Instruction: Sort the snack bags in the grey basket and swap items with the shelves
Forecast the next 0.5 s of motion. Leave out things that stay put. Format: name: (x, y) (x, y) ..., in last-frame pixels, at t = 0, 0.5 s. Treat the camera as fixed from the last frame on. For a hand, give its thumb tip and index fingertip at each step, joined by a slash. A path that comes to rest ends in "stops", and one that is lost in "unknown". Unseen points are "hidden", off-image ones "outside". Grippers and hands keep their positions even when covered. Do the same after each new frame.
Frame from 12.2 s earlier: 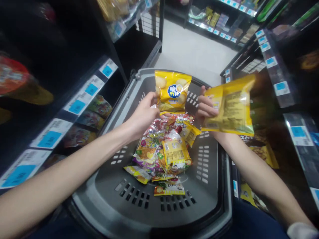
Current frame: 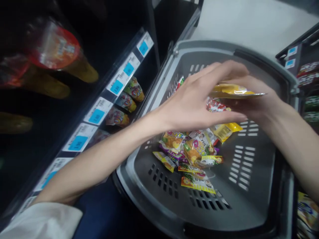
yellow snack bag with blue logo: (233, 91) (204, 75)
left hand: (244, 103)/(252, 83) (201, 36)/(200, 52)
right hand: (217, 84)/(221, 81) (214, 89)/(206, 111)

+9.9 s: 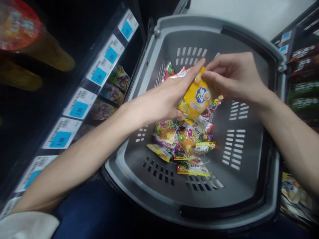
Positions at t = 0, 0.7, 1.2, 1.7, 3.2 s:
yellow snack bag with blue logo: (196, 97) (210, 85) (211, 66) (204, 98) (207, 78)
left hand: (184, 113)/(204, 60) (191, 105)/(213, 63) (191, 88)/(197, 59) (186, 124)/(193, 103) (189, 105)/(198, 42)
right hand: (202, 76)/(201, 79) (209, 60)/(214, 57) (220, 48)/(227, 51) (205, 77)/(216, 79) (212, 60)/(224, 45)

